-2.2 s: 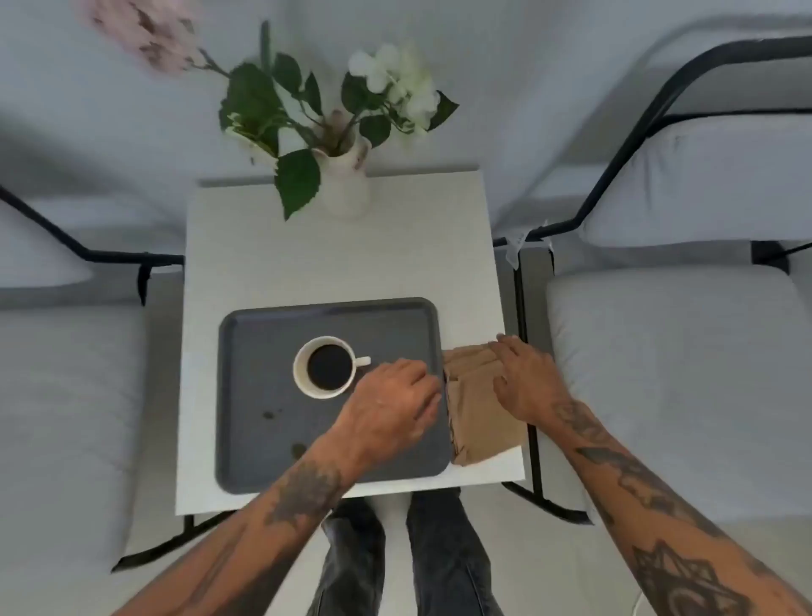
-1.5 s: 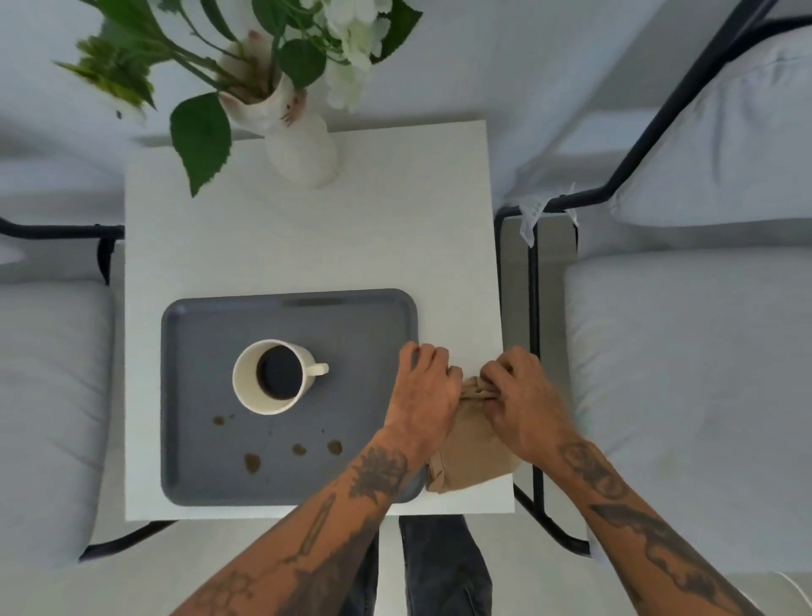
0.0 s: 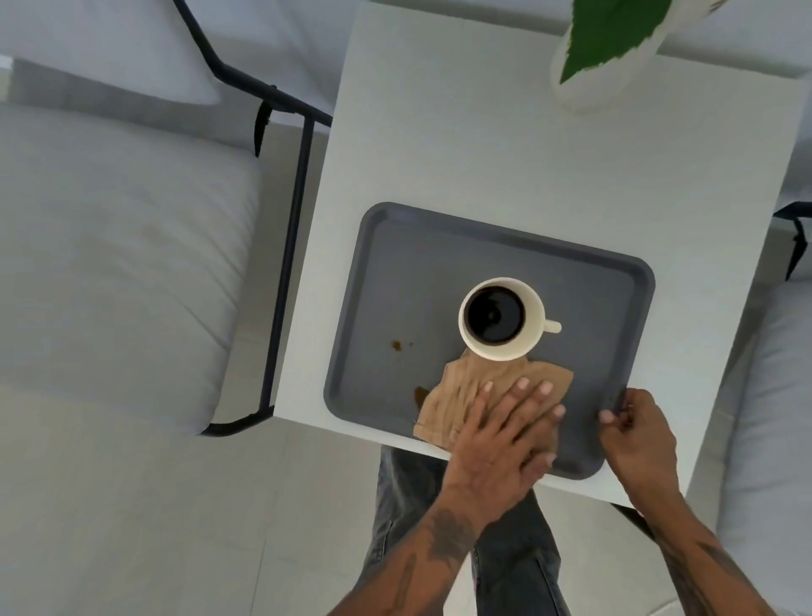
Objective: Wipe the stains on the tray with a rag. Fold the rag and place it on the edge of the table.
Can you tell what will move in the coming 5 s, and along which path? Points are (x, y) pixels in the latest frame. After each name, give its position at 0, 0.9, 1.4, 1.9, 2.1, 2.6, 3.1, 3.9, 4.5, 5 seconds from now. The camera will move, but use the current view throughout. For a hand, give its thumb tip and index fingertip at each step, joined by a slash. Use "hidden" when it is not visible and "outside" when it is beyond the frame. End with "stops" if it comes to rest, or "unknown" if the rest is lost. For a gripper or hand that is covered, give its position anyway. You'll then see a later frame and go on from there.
brown cloth rag: (488, 400) (392, 370) (540, 406) (577, 313) (573, 325) (482, 410) (391, 370) (380, 346) (368, 465) (736, 559)
gray plastic tray: (488, 340) (479, 337) (467, 333) (459, 327) (465, 332) (474, 333) (489, 328) (500, 325) (490, 331) (490, 331)
left hand: (546, 447)/(550, 399) (442, 398)/(416, 347) (595, 433)/(591, 385) (625, 320)/(628, 278) (618, 348)/(622, 305) (503, 433)/(508, 392) (413, 384)/(385, 338) (349, 318)/(333, 323) (382, 513)/(370, 451) outside/(787, 568)
right hand: (606, 414)/(616, 409) (606, 411)/(610, 408) (623, 418)/(608, 405) (623, 417)/(608, 408) (620, 416)/(613, 415) (597, 432)/(612, 397) (595, 432)/(616, 399) (612, 423)/(617, 398) (582, 482)/(615, 430) outside

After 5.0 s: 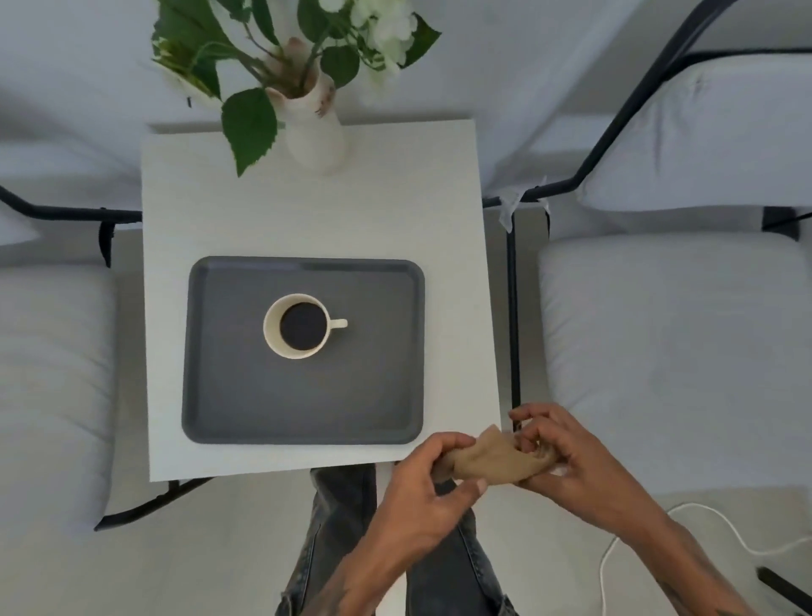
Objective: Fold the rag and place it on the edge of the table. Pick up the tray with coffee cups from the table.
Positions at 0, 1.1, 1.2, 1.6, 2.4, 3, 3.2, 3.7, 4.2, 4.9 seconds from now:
brown cloth rag: (495, 460) (462, 363) stops
gray plastic tray: (304, 351) (304, 351) (304, 351) (309, 349) (274, 346) (274, 346) (274, 346) (283, 346) (272, 348) (77, 535)
cream coffee cup: (298, 326) (298, 326) (298, 326) (298, 326) (289, 323) (295, 329) (295, 329) (295, 329) (285, 325) (96, 320)
left hand: (487, 487)/(480, 448) (274, 401)/(276, 389) (207, 406)/(209, 394) (188, 377)/(198, 357) (269, 358)/(257, 287) (256, 359)/(241, 300) (203, 365)/(184, 332) (230, 385)/(203, 328) (212, 390)/(183, 324) outside
right hand: (509, 478)/(522, 458) (449, 348)/(449, 333) (426, 363)/(428, 348) (413, 361)/(413, 342) (285, 360)/(301, 286) (304, 346)/(317, 292) (380, 348)/(395, 321) (364, 355)/(390, 313) (365, 356)/(387, 309) (425, 455)/(478, 302)

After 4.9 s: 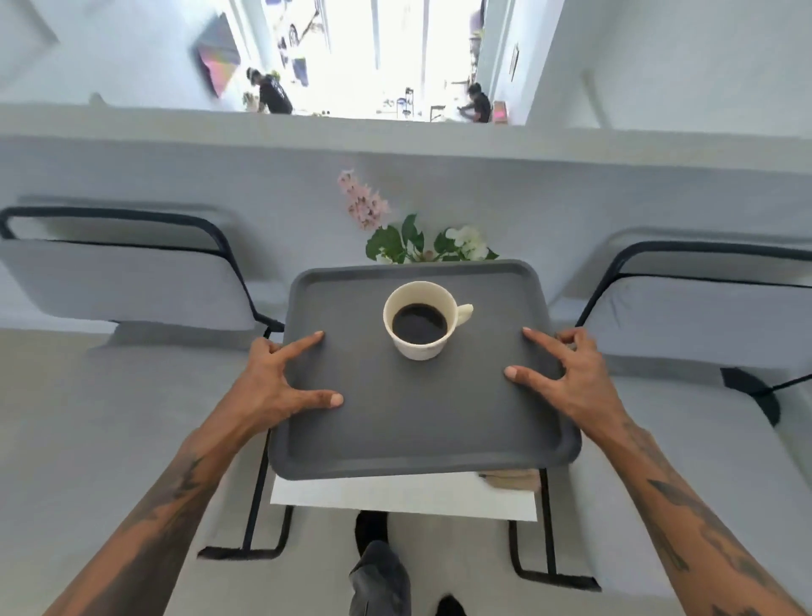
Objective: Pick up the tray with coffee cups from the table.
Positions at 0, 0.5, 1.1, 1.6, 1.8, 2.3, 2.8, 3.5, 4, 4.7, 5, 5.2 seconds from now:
gray plastic tray: (421, 366) (492, 227) (492, 84) (40, 111) outside hidden hidden hidden hidden hidden hidden hidden
cream coffee cup: (420, 320) (490, 137) outside outside hidden hidden hidden hidden hidden hidden hidden hidden
left hand: (340, 400)/(321, 334) (349, 266)/(313, 180) (226, 127)/(165, 14) outside unknown
right hand: (511, 371)/(526, 331) (654, 215)/(665, 168) (798, 16)/outside outside outside unknown

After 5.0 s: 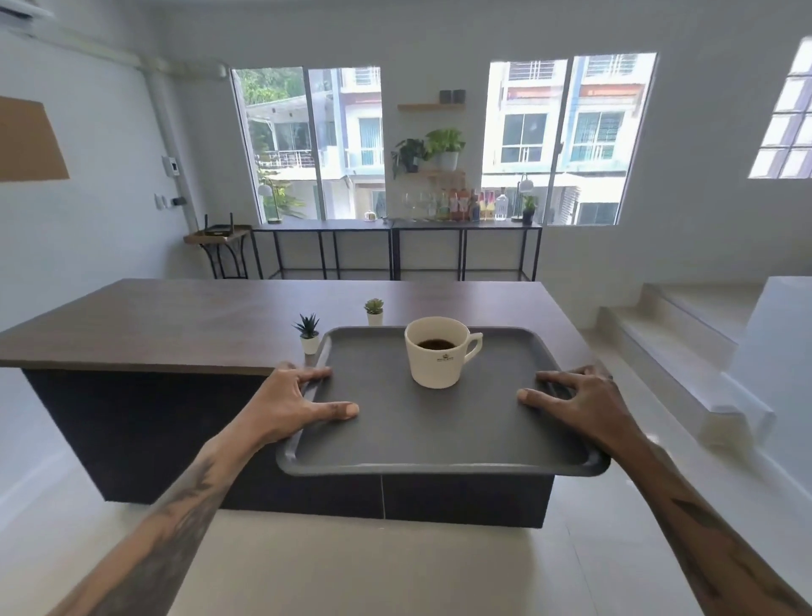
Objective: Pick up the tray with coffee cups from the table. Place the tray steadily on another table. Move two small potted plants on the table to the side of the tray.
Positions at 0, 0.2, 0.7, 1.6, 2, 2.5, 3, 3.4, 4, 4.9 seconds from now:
gray plastic tray: (438, 398) (428, 376) (420, 354) (416, 344) stops
cream coffee cup: (436, 352) (427, 341) (418, 330) (417, 324) (417, 323) (417, 323) (417, 323) (417, 323) (417, 316) (419, 309)
left hand: (351, 412)/(332, 370) (363, 386)/(344, 357) (378, 354)/(358, 341) (379, 341)/(365, 331) (397, 340)/(386, 326) (397, 342)/(386, 327) (398, 341)/(386, 327) (405, 325)/(393, 311) (419, 320)/(409, 303) (359, 313)/(355, 309)
right hand: (526, 394)/(535, 377) (494, 370)/(506, 358) (463, 348)/(474, 341) (455, 341)/(467, 337) (441, 343)/(447, 333) (441, 342)/(447, 332) (441, 341)/(446, 330) (433, 316)/(444, 309) (421, 317)/(427, 306) (408, 278)/(419, 272)

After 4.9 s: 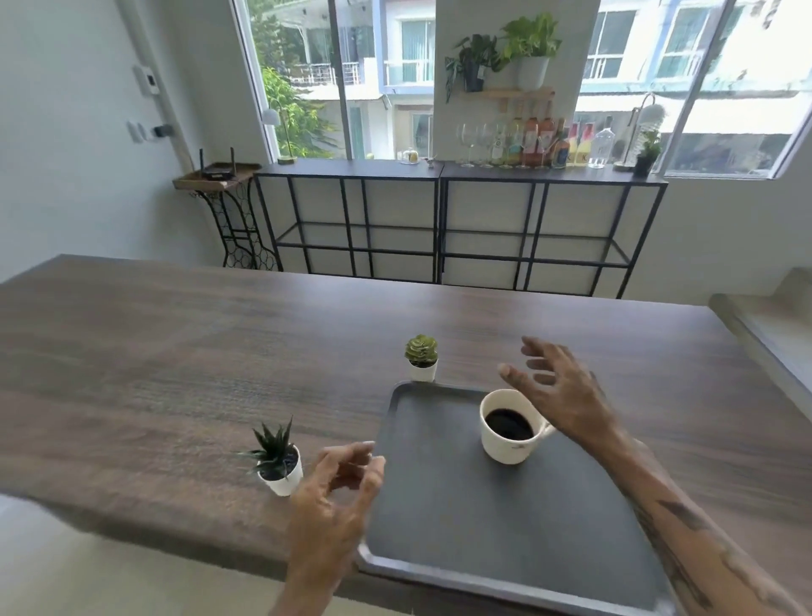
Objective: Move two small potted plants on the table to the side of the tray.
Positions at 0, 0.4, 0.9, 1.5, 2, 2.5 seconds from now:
spiky dark succulent in white pot: (278, 461) (278, 463) (259, 436) (335, 339) (666, 324) (767, 479)
round green succulent in white pot: (421, 357) (421, 355) (397, 310) (533, 271) outside outside
left hand: (381, 462)/(372, 446) (312, 494)/(251, 459) (289, 451)/(263, 439) (362, 363)/(341, 347) (705, 363)/(681, 345) (808, 515)/(774, 484)
right hand: (501, 369)/(521, 336) (410, 376)/(441, 353) (378, 323)/(407, 305) (511, 283)/(544, 263) outside outside

